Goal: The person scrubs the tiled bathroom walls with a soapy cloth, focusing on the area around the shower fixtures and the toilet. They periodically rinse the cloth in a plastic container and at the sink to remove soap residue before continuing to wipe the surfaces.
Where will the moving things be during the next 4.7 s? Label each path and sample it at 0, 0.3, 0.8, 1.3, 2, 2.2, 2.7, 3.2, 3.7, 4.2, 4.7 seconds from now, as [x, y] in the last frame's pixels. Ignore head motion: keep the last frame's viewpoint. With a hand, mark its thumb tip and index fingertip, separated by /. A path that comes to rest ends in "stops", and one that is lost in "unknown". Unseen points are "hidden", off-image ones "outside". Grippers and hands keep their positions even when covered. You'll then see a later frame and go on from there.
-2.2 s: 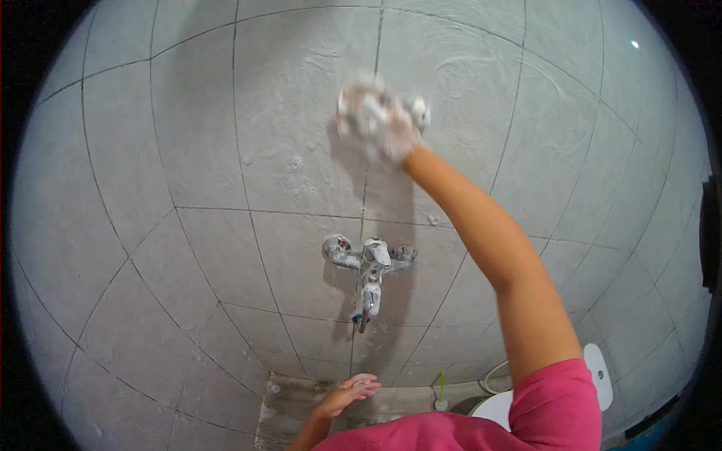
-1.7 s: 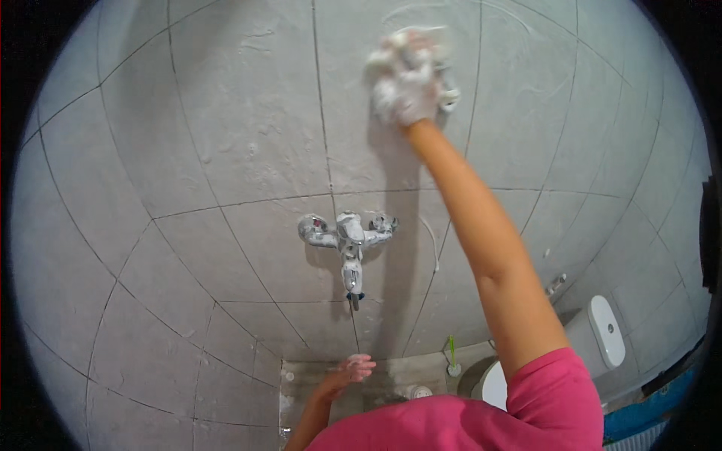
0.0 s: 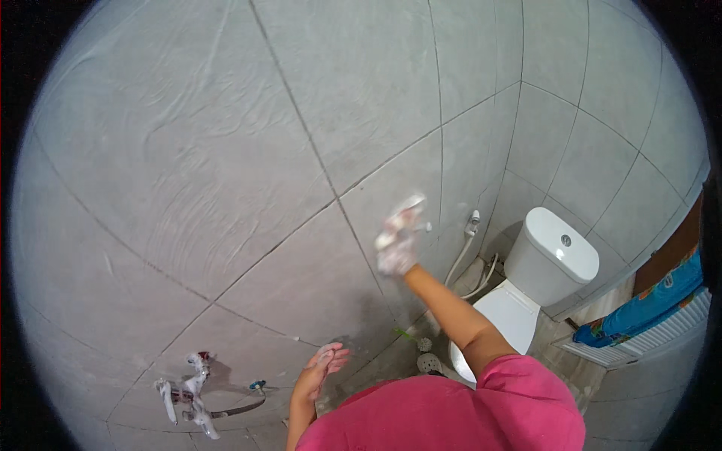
soapy white cloth: [402, 221] [429, 160] [478, 78] [458, 83] [480, 11] outside outside [461, 158] [482, 87] [480, 103] [443, 173]
left hand: [331, 351]/[340, 346] [347, 331]/[355, 326] [386, 291]/[392, 287] [398, 280]/[403, 278] [403, 274]/[410, 272] [404, 272]/[409, 271] [397, 281]/[403, 278] [401, 282]/[405, 282] [395, 296]/[400, 294] [390, 302]/[394, 299] [405, 293]/[410, 290]
right hand: [395, 230]/[391, 218] [421, 155]/[435, 142] [456, 63]/[482, 47] [455, 88]/[446, 74] [452, 8]/outside outside outside [456, 145]/[463, 143] [474, 76]/[485, 72] [457, 101]/[475, 86] [426, 173]/[443, 155]

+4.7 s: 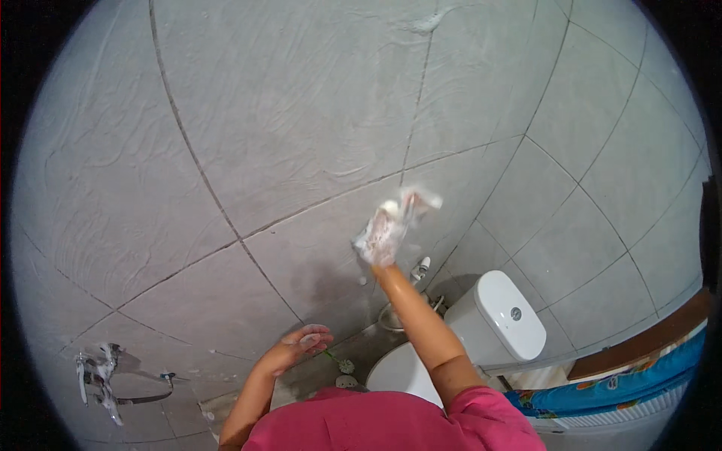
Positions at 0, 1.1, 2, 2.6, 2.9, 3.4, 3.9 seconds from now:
soapy white cloth: [399, 214] [347, 179] [305, 257] [242, 218] [307, 295] [177, 249] [133, 270]
left hand: [317, 336]/[327, 330] [280, 327]/[290, 321] [268, 332]/[277, 324] [257, 342]/[266, 332] [243, 353]/[254, 343] [215, 364]/[226, 355] [181, 402]/[193, 393]
right hand: [380, 210]/[408, 193] [317, 196]/[329, 160] [302, 279]/[284, 266] [234, 245]/[213, 215] [313, 288]/[293, 297] [182, 270]/[152, 250] [150, 285]/[113, 279]

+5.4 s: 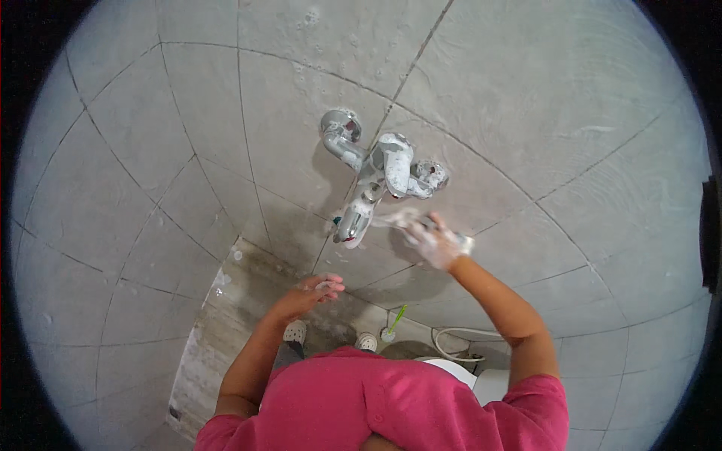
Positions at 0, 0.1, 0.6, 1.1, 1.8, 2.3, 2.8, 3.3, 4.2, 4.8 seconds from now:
soapy white cloth: [422, 229] [470, 223] [497, 148] [444, 350] outside hidden outside hidden outside outside
left hand: [333, 285]/[340, 281] [332, 283]/[340, 280] [330, 291]/[340, 290] [354, 356]/[362, 354] outside outside outside outside outside unknown
right hand: [427, 230]/[411, 220] [479, 226]/[464, 212] [473, 166]/[481, 131] [451, 350]/[458, 338] unknown

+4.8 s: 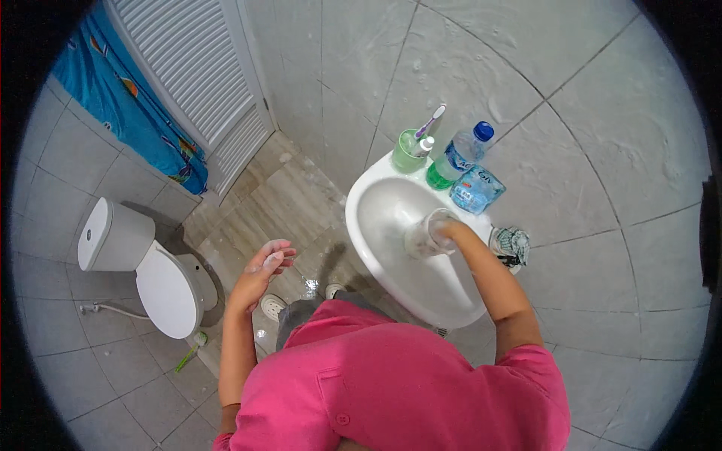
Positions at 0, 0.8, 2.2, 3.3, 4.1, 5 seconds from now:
soapy white cloth: [422, 239] [386, 220] [119, 333] [108, 267] [91, 286] hidden
clear plastic jar: [430, 235] [404, 218] [126, 319] [108, 254] [97, 286] [79, 248]
right hand: [417, 232]/[410, 234] [388, 213]/[384, 212] [123, 320]/[119, 326] [111, 256]/[112, 265] [91, 282]/[95, 287] unknown

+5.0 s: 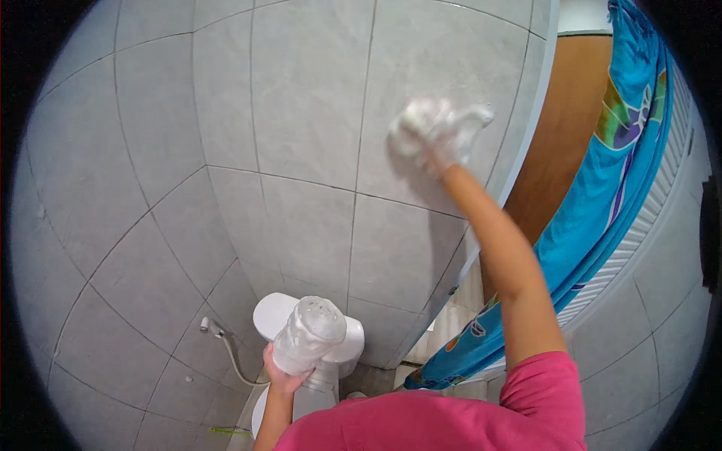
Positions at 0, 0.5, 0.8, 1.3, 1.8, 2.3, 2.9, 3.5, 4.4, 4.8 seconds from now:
soapy white cloth: [438, 124] [500, 87] [468, 199] [435, 46] [387, 76] [301, 158] [275, 41] [233, 42] [246, 124] [300, 250]
clear plastic jar: [307, 336] [323, 341] [315, 347] [313, 346] [276, 353] [263, 357] [258, 347] [250, 350] [253, 353] [265, 346]
left hand: [271, 341]/[295, 330] [282, 344]/[306, 334] [275, 349]/[299, 339] [271, 353]/[297, 340] [241, 368]/[261, 352] [231, 375]/[249, 359] [227, 371]/[242, 350] [226, 376]/[236, 354] [227, 376]/[240, 355] [233, 366]/[248, 347]
right hand: [425, 137]/[424, 114] [476, 98]/[487, 78] [457, 195]/[465, 179] [444, 53]/[441, 39] [376, 81]/[374, 72] [303, 151]/[292, 139] [269, 67]/[269, 57] [223, 56]/[226, 39] [241, 142]/[241, 122] [296, 244]/[292, 237]

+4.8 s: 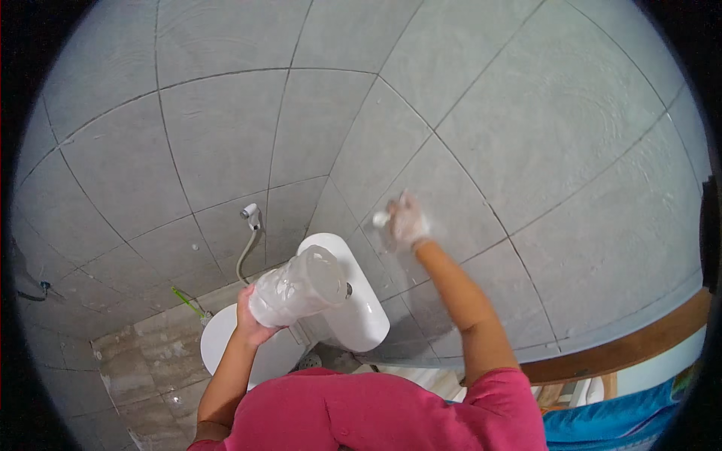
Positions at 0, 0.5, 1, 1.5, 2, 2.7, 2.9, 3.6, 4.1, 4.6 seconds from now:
soapy white cloth: [391, 220] [441, 184] [540, 201] [426, 300] [550, 208] [612, 285] [568, 313] [624, 274] [576, 257] [594, 165]
clear plastic jar: [298, 288] [301, 295] [305, 302] [315, 308] [322, 309] [334, 320] [335, 319] [337, 313] [335, 318] [279, 332]
left hand: [250, 284]/[279, 276] [254, 288]/[285, 286] [256, 293]/[285, 290] [266, 295]/[298, 293] [273, 297]/[303, 297] [291, 301]/[319, 305] [292, 300]/[319, 303] [294, 290]/[321, 294] [288, 298]/[320, 304] [231, 318]/[262, 317]
right hand: [393, 212]/[393, 202] [441, 194]/[450, 176] [516, 202]/[533, 185] [424, 303]/[421, 289] [523, 209]/[543, 196] [593, 265]/[615, 259] [556, 295]/[580, 297] [615, 258]/[638, 258] [554, 265]/[574, 241] [569, 179]/[583, 160]

